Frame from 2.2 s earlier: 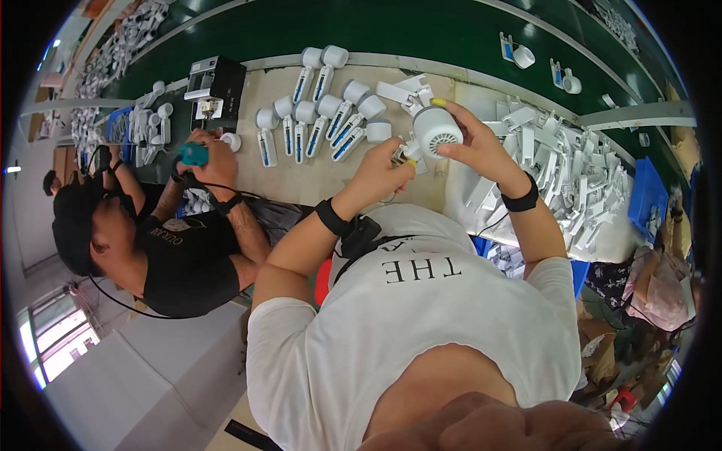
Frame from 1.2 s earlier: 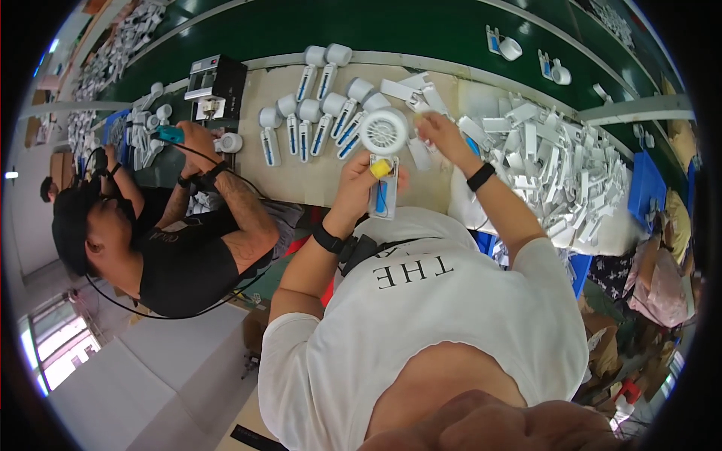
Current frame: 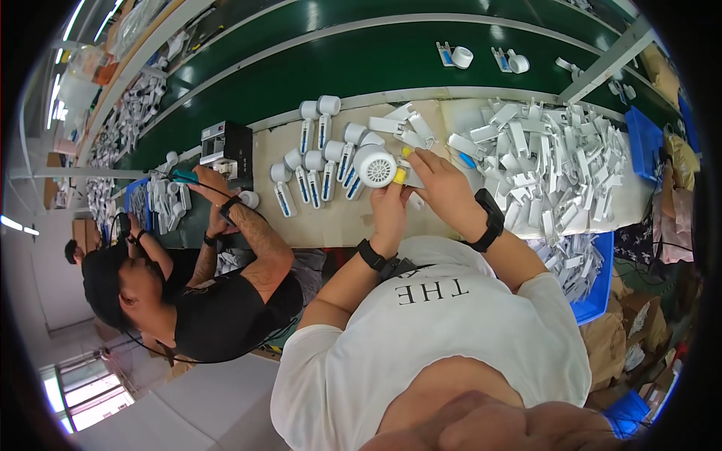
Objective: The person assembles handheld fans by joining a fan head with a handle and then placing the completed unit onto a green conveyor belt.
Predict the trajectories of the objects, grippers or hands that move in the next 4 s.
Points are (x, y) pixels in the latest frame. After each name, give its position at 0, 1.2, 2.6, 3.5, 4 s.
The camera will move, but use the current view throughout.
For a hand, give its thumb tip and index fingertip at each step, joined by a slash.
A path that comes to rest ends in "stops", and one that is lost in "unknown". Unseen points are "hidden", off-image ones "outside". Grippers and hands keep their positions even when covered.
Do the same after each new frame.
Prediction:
white handheld fan: (393, 171) (285, 127) (278, 147) stops
white handheld fan: (455, 55) (455, 55) (455, 185) (460, 190) (458, 184)
left hand: (396, 172)/(399, 163) (291, 133)/(287, 126) (411, 162)/(427, 164) (437, 198)/(439, 192) (437, 201)/(430, 186)
right hand: (419, 189)/(413, 155) (435, 118)/(438, 109) (486, 169)/(462, 169) (484, 196)/(484, 164) (483, 199)/(482, 161)

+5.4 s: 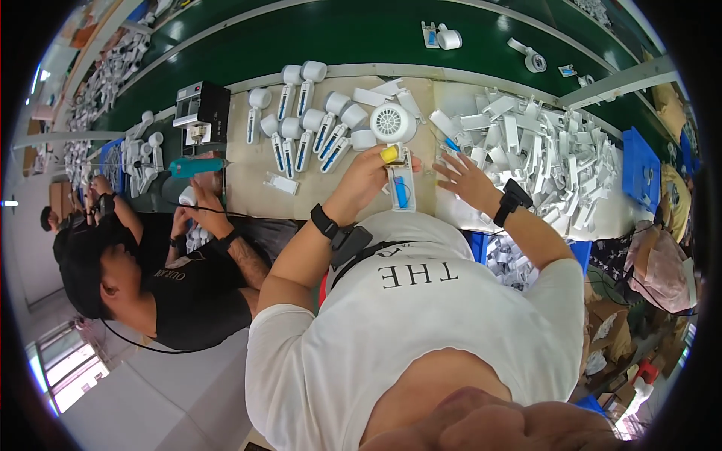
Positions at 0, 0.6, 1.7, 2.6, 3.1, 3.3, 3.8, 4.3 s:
white handheld fan: (396, 151) (376, 141) (357, 111) (264, 154) (259, 163) stops
white handheld fan: (441, 37) (441, 37) (441, 37) (403, 29) (409, 144) (418, 172) (419, 193) (421, 222)
white plastic handle cover: hidden (419, 159) (398, 136) hidden hidden hidden hidden hidden
left hand: (393, 150)/(408, 151) (376, 143)/(384, 137) (367, 114)/(374, 98) (275, 151)/(255, 145) (391, 136)/(414, 135) (408, 159)/(418, 150) (421, 188)/(420, 170) (429, 210)/(430, 187)
right hand: (454, 184)/(443, 178) (424, 173)/(427, 140) (416, 143)/(423, 140) (416, 64)/(422, 40) (449, 167)/(455, 120) (469, 168)/(466, 141) (489, 170)/(471, 161) (469, 202)/(455, 161)

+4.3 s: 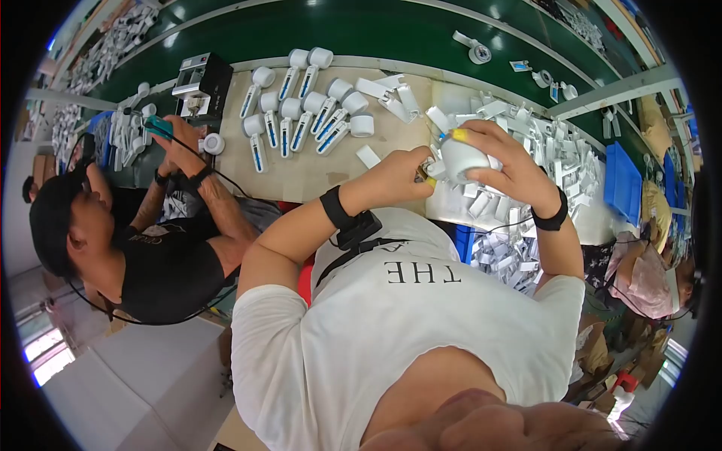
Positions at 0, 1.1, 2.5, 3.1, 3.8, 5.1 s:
white handheld fan: (447, 162) (416, 133) (406, 118) (392, 96) (384, 101) (388, 113)
left hand: (429, 188)/(430, 167) (411, 143)/(416, 136) (405, 137)/(404, 117) (393, 119)/(395, 101) (383, 123)/(387, 111) (384, 130)/(385, 117)
right hand: (473, 176)/(462, 134) (433, 156)/(438, 139) (424, 149)/(422, 132) (416, 144)/(416, 117) (404, 147)/(406, 123) (390, 147)/(399, 110)

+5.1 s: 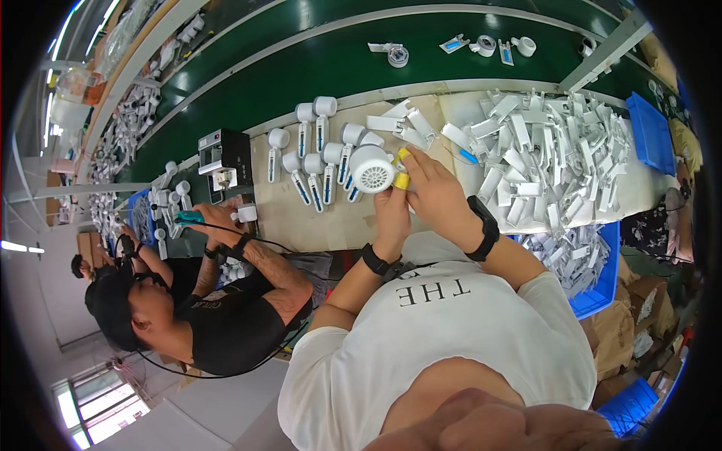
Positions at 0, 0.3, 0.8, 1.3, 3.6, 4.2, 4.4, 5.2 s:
white handheld fan: (390, 175) (371, 166) (369, 145) (285, 201) (244, 212) stops
white handheld fan: (391, 53) (391, 53) (391, 53) (352, 48) (426, 175) (430, 153) (430, 157) (385, 161)
left hand: (399, 173)/(398, 159) (383, 167)/(384, 150) (374, 153)/(378, 140) (293, 203)/(284, 203) (434, 181)/(431, 171) (439, 185)/(435, 171) (432, 182)/(433, 179) (390, 165)/(395, 153)
right hand: (410, 189)/(407, 153) (419, 188)/(421, 167) (412, 185)/(421, 180) (372, 78)/(378, 54) (476, 162)/(464, 126) (449, 149)/(431, 125) (441, 146)/(424, 129) (478, 163)/(477, 146)

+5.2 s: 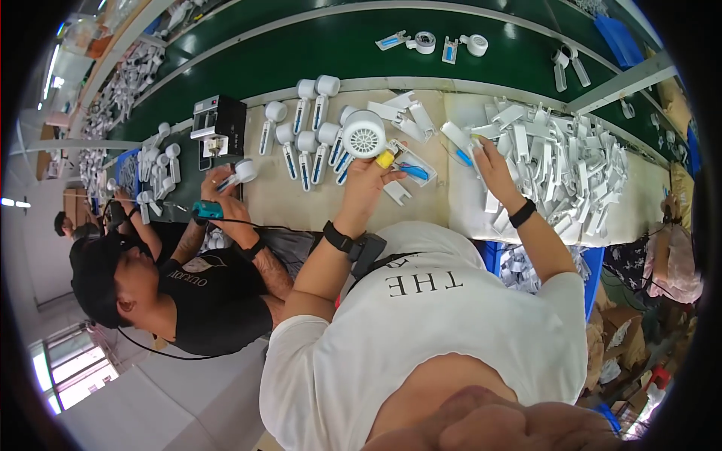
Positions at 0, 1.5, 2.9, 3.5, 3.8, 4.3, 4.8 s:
white handheld fan: (381, 148) (352, 152) (282, 185) stops
white handheld fan: (410, 42) (410, 42) (422, 143) (440, 177) (434, 176) (427, 184) (423, 163)
white plastic handle cover: (477, 158) (379, 171) hidden hidden hidden hidden hidden
left hand: (385, 153)/(392, 142) (353, 150)/(356, 142) (396, 136)/(406, 130) (422, 180)/(422, 171) (419, 183)/(413, 167) (428, 194)/(427, 176) (424, 181)/(424, 179)
right hand: (473, 165)/(475, 148) (388, 180)/(398, 181) (456, 156)/(449, 115) (469, 165)/(476, 140) (468, 168)/(470, 146) (457, 174)/(434, 142) (439, 148)/(425, 127)

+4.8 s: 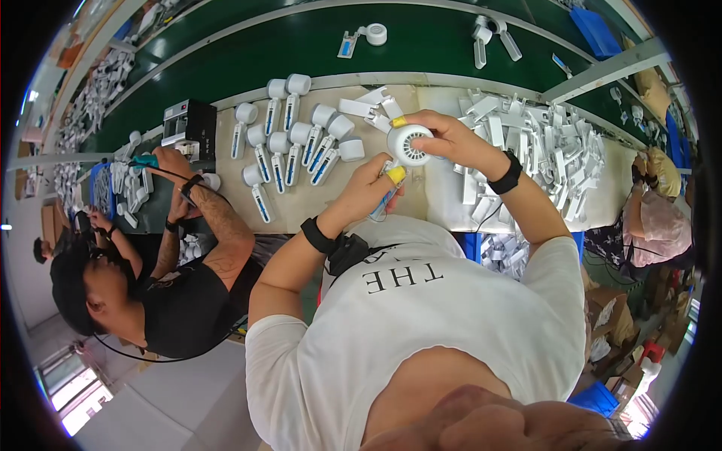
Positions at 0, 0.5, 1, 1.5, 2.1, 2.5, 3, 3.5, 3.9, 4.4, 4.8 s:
white handheld fan: (402, 161) (318, 121) (312, 160) (290, 176) (341, 166) (336, 142) (267, 135) (232, 142) stops
white handheld fan: (363, 38) (363, 38) (363, 38) (363, 38) (363, 38) (363, 38) (363, 38) (290, 35) (279, 41) (361, 137) (384, 176)
white plastic handle cover: (369, 186) (369, 186) (373, 166) (378, 145) (365, 173) (376, 159) hidden hidden hidden hidden hidden
left hand: (401, 178)/(401, 176) (318, 132)/(333, 122) (315, 167)/(326, 157) (303, 178)/(306, 165) (352, 163)/(352, 150) (348, 140)/(353, 127) (285, 151)/(276, 144) (237, 154)/(232, 155) (281, 104)/(297, 98) (364, 130)/(374, 125) (371, 143)/(385, 138)
right hand: (416, 144)/(400, 123) (402, 149)/(409, 146) (374, 199)/(362, 199) (372, 171)/(365, 144) (368, 179)/(362, 146) (397, 159)/(395, 164) (362, 139)/(361, 127) (326, 51)/(320, 37) (356, 64)/(332, 48) (422, 148)/(416, 120) (438, 159)/(415, 142)

